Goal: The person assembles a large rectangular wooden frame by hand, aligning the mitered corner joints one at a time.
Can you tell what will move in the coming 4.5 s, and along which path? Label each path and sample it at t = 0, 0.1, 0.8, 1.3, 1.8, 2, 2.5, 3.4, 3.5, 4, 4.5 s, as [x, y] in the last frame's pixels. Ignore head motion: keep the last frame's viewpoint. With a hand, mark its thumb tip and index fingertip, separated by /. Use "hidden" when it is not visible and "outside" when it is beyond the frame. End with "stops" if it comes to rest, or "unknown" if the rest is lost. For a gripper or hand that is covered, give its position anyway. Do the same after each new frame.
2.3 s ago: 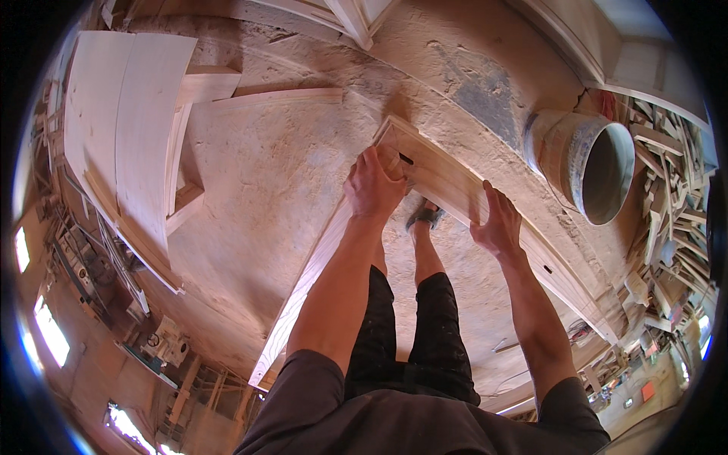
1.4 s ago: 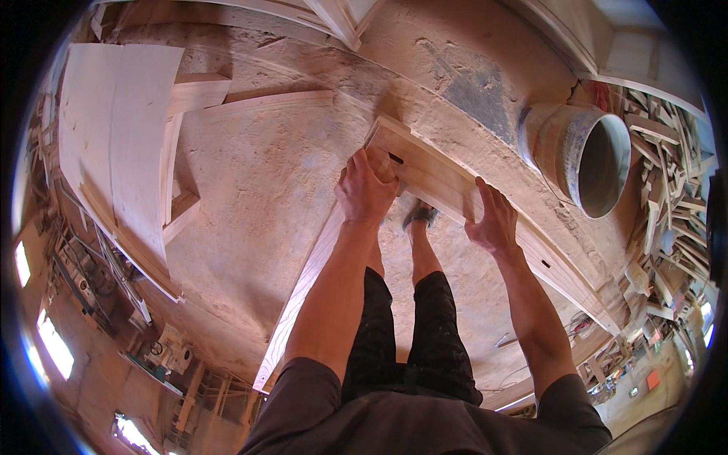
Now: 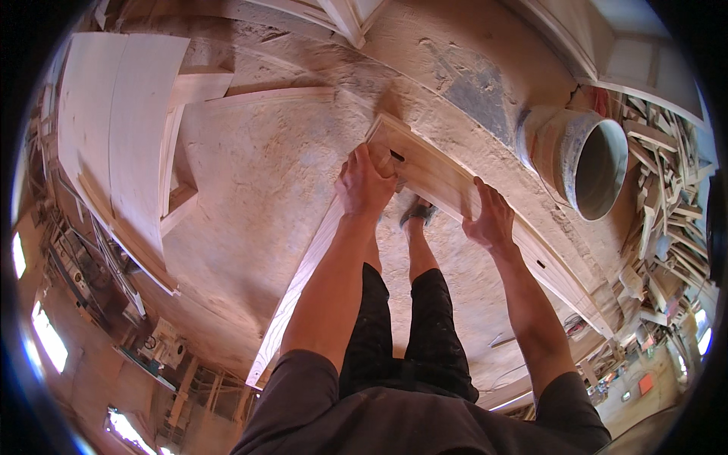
large rectangular wooden frame: [419, 163] [419, 162] [419, 163] [418, 163] [416, 161] [416, 161] [383, 155] stops
left hand: [392, 172]/[366, 148] [393, 171]/[367, 148] [395, 171]/[366, 147] [398, 179]/[364, 140] [380, 198]/[349, 161] [382, 198]/[351, 162] [387, 195]/[355, 158] [366, 223]/[334, 193] [366, 223]/[334, 192] [366, 225]/[327, 193] [353, 232]/[321, 205]
right hand: [471, 212]/[477, 177] [472, 213]/[478, 177] [470, 211]/[478, 176] [461, 216]/[484, 175] [453, 207]/[475, 174] [454, 206]/[473, 173] [411, 209]/[403, 169] [417, 201]/[408, 159] [431, 192]/[430, 150] [476, 220]/[488, 173] [485, 226]/[504, 189]

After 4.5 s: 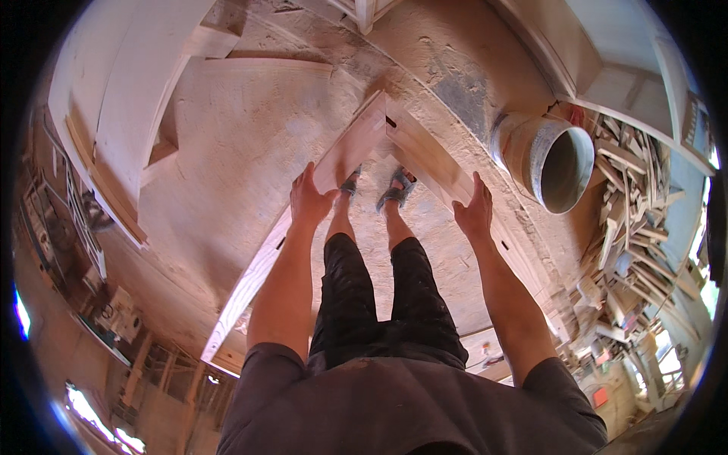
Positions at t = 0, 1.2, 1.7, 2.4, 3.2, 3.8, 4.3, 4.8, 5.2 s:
large rectangular wooden frame: [375, 123] [375, 123] [375, 123] [375, 123] [375, 123] [549, 331] stops
left hand: [333, 193]/[307, 164] [375, 249]/[385, 223] [413, 288]/[423, 259] [536, 340]/[545, 327] [555, 325]/[566, 315] [556, 324]/[564, 320] stops
right hand: [455, 203]/[475, 171] [388, 345]/[388, 339] [409, 364]/[406, 359] [468, 365]/[465, 362] [530, 353]/[529, 353] [539, 344]/[534, 340] stops

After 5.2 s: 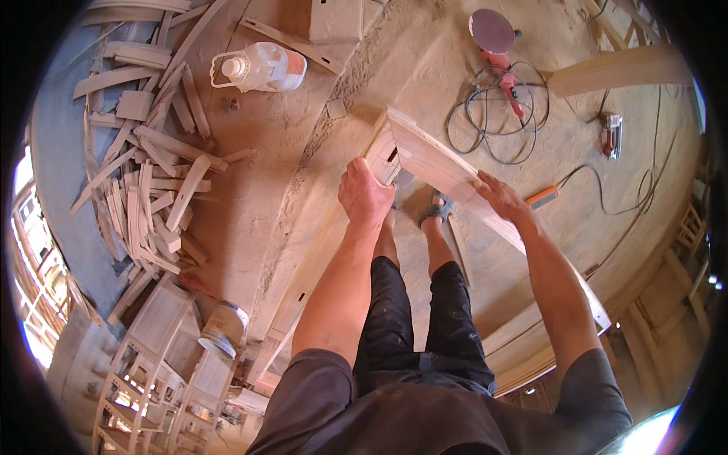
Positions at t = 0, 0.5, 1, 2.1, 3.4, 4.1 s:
large rectangular wooden frame: [430, 159] [425, 156] [425, 155] [426, 155] [454, 156] [454, 156]
left hand: [388, 182]/[364, 168] [382, 181]/[366, 166] [386, 183]/[365, 166] [385, 181]/[366, 165] [387, 186]/[353, 150] [376, 231]/[360, 189]
right hand: [473, 185]/[480, 172] [478, 183]/[483, 172] [464, 210]/[478, 168] [466, 207]/[480, 169] [474, 272]/[494, 249] [457, 341]/[463, 335]

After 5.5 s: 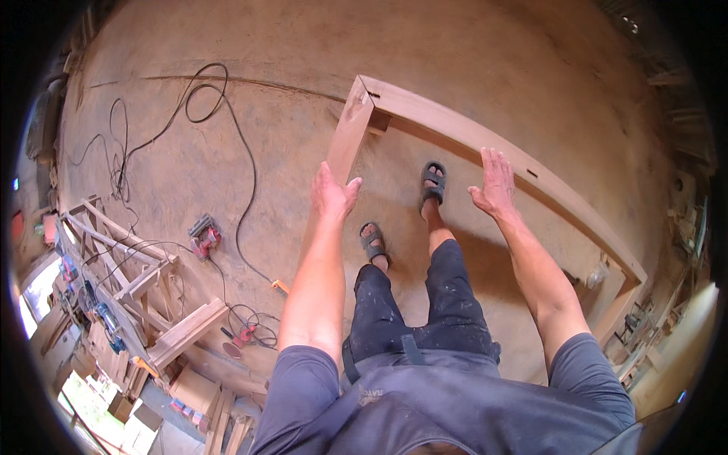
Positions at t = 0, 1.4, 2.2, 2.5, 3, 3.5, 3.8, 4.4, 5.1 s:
left hand: [357, 181]/[320, 163] [362, 150]/[338, 132] [359, 148]/[347, 138] [360, 150]/[348, 139] stops
right hand: [473, 189]/[485, 150] [484, 151]/[477, 128] [486, 152]/[479, 131] [486, 156]/[481, 133] stops

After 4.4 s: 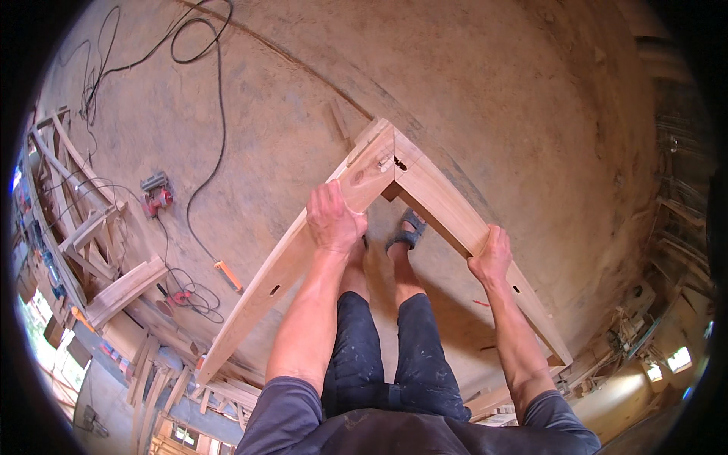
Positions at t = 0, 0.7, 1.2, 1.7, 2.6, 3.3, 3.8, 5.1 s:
left hand: [353, 205]/[339, 186] [349, 207]/[339, 187] [353, 210]/[340, 190] [349, 208]/[339, 189] [351, 206]/[339, 188] [355, 203]/[338, 186] [363, 203]/[336, 184] [348, 203]/[325, 189]

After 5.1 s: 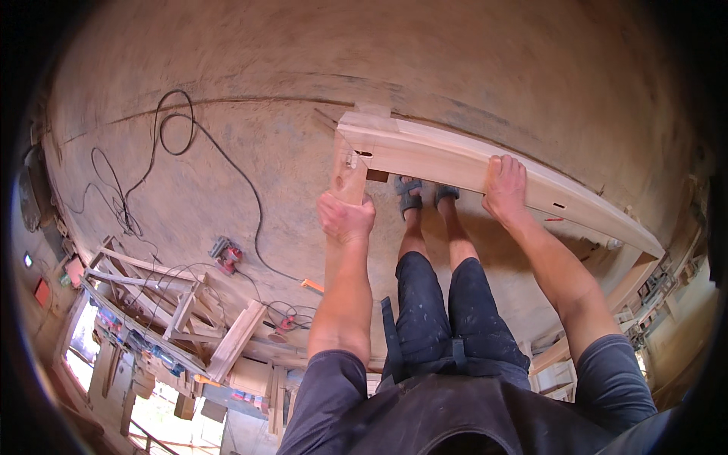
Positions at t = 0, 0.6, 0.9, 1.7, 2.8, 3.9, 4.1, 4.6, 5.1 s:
large rectangular wooden frame: [404, 148] [397, 145] [402, 143] [402, 143] [402, 143] [651, 250] stops
left hand: [360, 196]/[333, 195] [356, 195]/[325, 192] [351, 197]/[316, 185] [448, 268]/[437, 240] [654, 255]/[656, 237] [650, 249]/[656, 240] stops
right hand: [494, 186]/[493, 159] [496, 190]/[499, 153] [502, 224]/[514, 194] [526, 319]/[530, 308] [612, 308]/[613, 306] [639, 274]/[636, 272] [644, 270]/[639, 268] [645, 266]/[639, 263] [647, 265]/[642, 261]

